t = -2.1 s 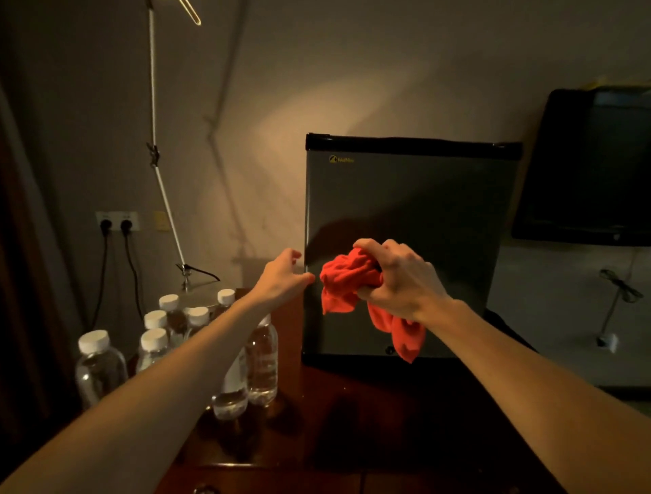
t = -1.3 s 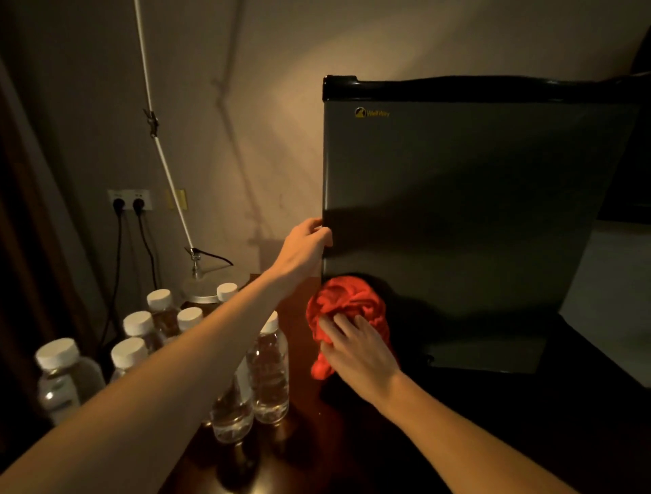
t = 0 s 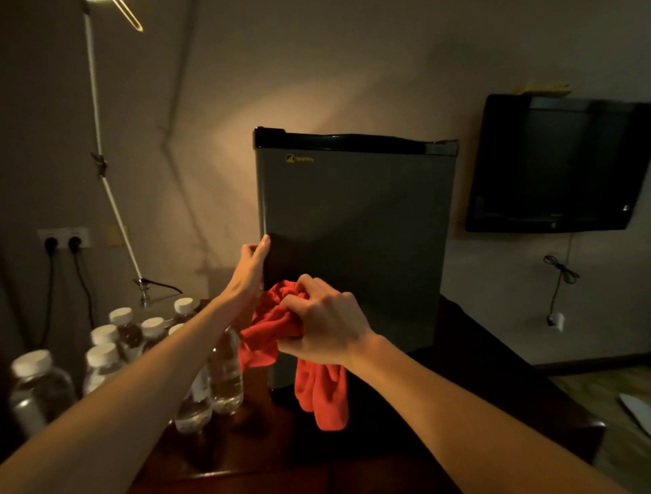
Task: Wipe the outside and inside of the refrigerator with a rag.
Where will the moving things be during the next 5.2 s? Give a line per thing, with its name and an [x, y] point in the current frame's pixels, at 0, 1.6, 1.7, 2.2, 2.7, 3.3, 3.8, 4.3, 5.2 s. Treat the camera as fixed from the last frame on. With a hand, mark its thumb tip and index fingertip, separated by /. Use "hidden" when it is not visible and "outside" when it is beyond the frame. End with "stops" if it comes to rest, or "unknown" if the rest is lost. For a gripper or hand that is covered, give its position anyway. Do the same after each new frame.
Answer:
red rag: [295, 341] [442, 417] [464, 408] [460, 343] [431, 283] [363, 282] [305, 261] [295, 245] [269, 261]
black mini fridge door: [354, 260] [524, 314] [539, 311] [562, 296] [468, 270] stops
left hand: [267, 238]/[268, 253] [413, 344]/[428, 328] [424, 345]/[432, 333] [455, 342]/[433, 292] [411, 280]/[415, 270] [346, 268]/[345, 254] [301, 268]/[295, 265] [289, 258]/[283, 250] [260, 258]/[257, 248]
right hand: [271, 339]/[285, 314] [400, 344]/[421, 326] [420, 335]/[437, 314] [443, 271]/[453, 266] [434, 250]/[442, 227] [365, 237]/[369, 223] [292, 204]/[301, 187] [257, 208]/[256, 187] [267, 263]/[264, 230]

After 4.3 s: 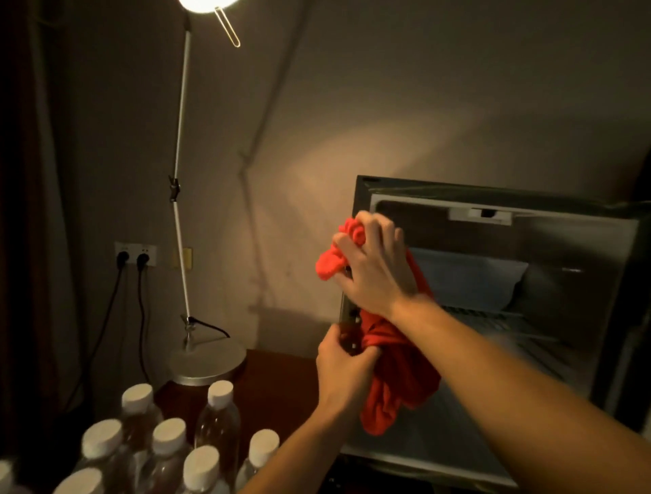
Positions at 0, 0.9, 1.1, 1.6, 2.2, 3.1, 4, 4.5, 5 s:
red rag: [389, 331] [345, 346] [365, 343] [356, 398] [346, 450] outside [436, 484] outside outside
left hand: [376, 350]/[369, 335] [332, 338]/[331, 323] [335, 334]/[337, 317] [309, 323]/[311, 325] [331, 369]/[331, 375] [391, 425]/[386, 442] [404, 434]/[397, 436] [407, 441]/[404, 443] [400, 437]/[391, 432]
right hand: [340, 268]/[342, 239] [343, 352]/[345, 299] [361, 310]/[348, 294] [351, 364]/[341, 343] [339, 403]/[332, 384] outside/[439, 481] outside/[373, 493] outside [457, 481]/[438, 431]

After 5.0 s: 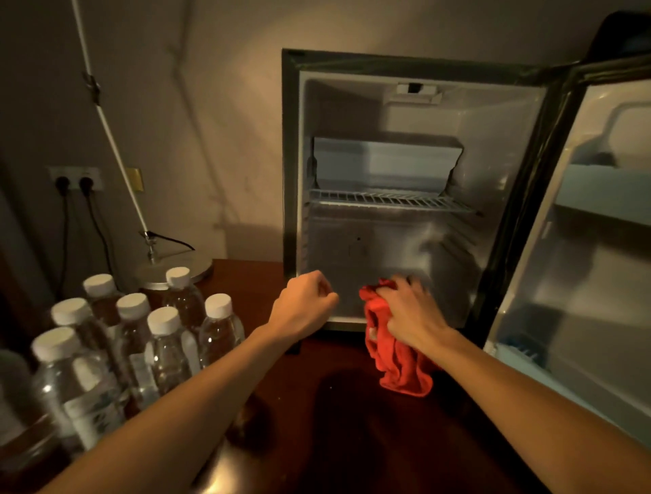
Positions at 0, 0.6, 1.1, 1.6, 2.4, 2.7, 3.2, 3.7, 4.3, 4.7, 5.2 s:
red rag: [393, 344] [394, 370] [352, 257] [292, 132] [419, 137] [284, 127] [445, 147] [485, 149] [491, 156] [478, 214] [461, 276]
left hand: [337, 294]/[331, 292] [336, 296]/[333, 296] [324, 253]/[315, 247] [307, 193]/[304, 190] [361, 213]/[352, 211] [350, 226]/[343, 232] [393, 254]/[385, 253] [404, 255]/[397, 257] [405, 267]/[396, 270] [417, 275]/[412, 275] [421, 295]/[417, 295]
right hand: [384, 322]/[373, 292] [371, 347]/[363, 329] [356, 216]/[349, 185] [296, 87]/[280, 62] [439, 96]/[439, 68] [293, 95]/[297, 52] [472, 114]/[466, 64] [512, 114]/[518, 84] [529, 100]/[536, 89] [506, 191]/[513, 180] [479, 245]/[485, 241]

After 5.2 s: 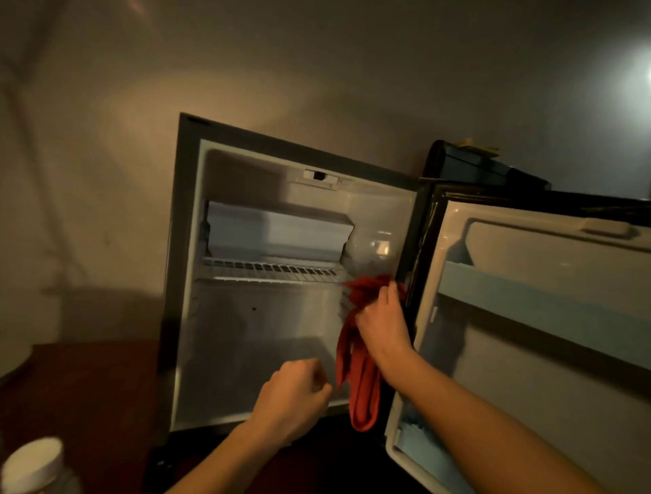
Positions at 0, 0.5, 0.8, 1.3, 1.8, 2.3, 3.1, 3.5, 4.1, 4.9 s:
red rag: [360, 351] [346, 416] [341, 426] [355, 345] [357, 346] [358, 376] [361, 357] [352, 403] [349, 418] [286, 442]
black mini fridge door: [529, 351] [529, 351] [529, 351] [529, 351] [519, 351] [521, 355] [618, 362] stops
left hand: [327, 383]/[322, 381] [318, 407]/[309, 409] [298, 418]/[294, 421] [334, 436]/[333, 440] [417, 461]/[409, 394] [416, 474]/[414, 404] [355, 416]/[357, 404] [342, 423]/[344, 410] [333, 416]/[329, 401] [252, 416]/[251, 404]
right hand: [373, 320]/[377, 315] [354, 378]/[357, 375] [344, 383]/[346, 380] [366, 281]/[365, 281] [375, 296]/[377, 296] [370, 316]/[365, 318] [380, 317]/[376, 318] [356, 372]/[360, 372] [356, 396]/[350, 368] [278, 415]/[266, 370]

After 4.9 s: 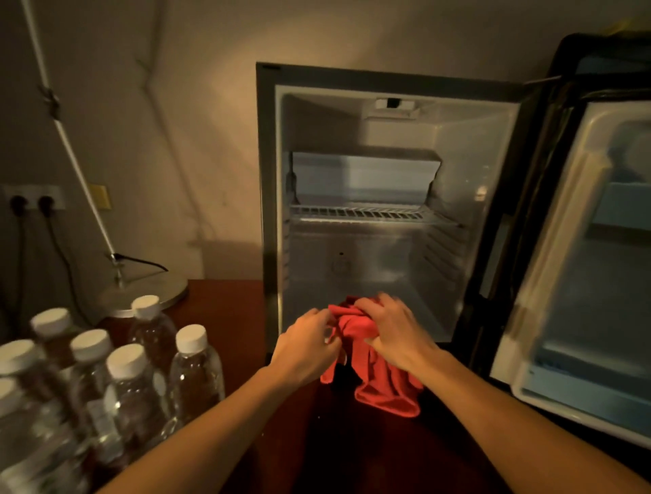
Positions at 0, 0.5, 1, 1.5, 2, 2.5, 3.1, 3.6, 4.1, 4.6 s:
red rag: [371, 362] [472, 314] [566, 207] [519, 242] [537, 189] [525, 248] [517, 287] [525, 260] [577, 174] outside
black mini fridge door: [595, 270] [595, 270] [595, 270] [595, 270] [595, 270] [595, 270] [595, 270] [595, 270] [595, 270] outside
left hand: [339, 335]/[338, 325] [436, 338]/[421, 317] [547, 352]/[529, 332] [580, 373]/[594, 341] [517, 342]/[522, 325] [508, 324]/[503, 309] [481, 315]/[468, 303] [471, 300]/[468, 287] [527, 276]/[521, 264] outside
right hand: [364, 339]/[351, 301] [491, 289]/[453, 254] [612, 157]/[583, 103] [531, 209]/[517, 168] [591, 141]/[572, 97] [557, 203]/[531, 162] [537, 253]/[514, 207] [542, 210]/[515, 180] [637, 120]/[636, 83] outside

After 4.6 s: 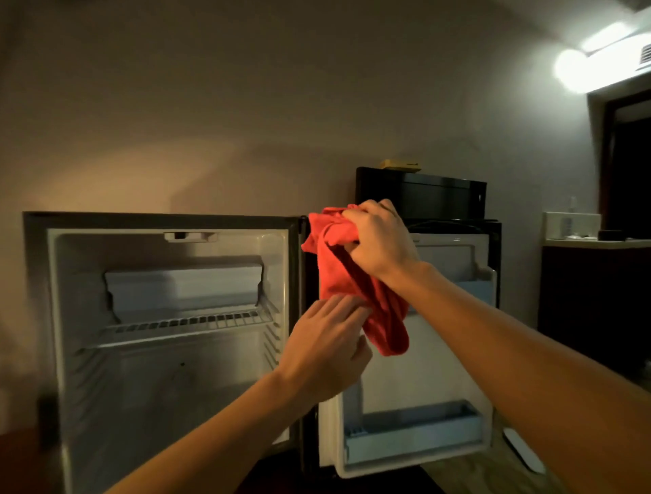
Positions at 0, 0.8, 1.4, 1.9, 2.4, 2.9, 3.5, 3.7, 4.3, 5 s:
red rag: [356, 275] [378, 268] [442, 285] [404, 284] [478, 278] [466, 278] [528, 285] [532, 332] [522, 337] [524, 400]
black mini fridge door: [409, 346] [410, 316] [418, 324] [433, 326] [437, 338] [439, 337] [442, 336] [443, 338] [456, 342] [462, 344]
left hand: [366, 339]/[372, 316] [376, 318]/[376, 304] [377, 290]/[370, 287] [369, 303]/[368, 285] [367, 286]/[361, 296] [399, 288]/[388, 298] [410, 286]/[400, 298] [423, 286]/[409, 297] [453, 288]/[442, 298] [453, 295]/[450, 281]
right hand: [350, 243]/[347, 215] [369, 237]/[369, 213] [436, 252]/[434, 232] [394, 246]/[393, 221] [480, 240]/[481, 218] [471, 240]/[471, 215] [524, 245]/[504, 225] [523, 305]/[504, 283] [518, 304]/[515, 285] [515, 380]/[511, 352]

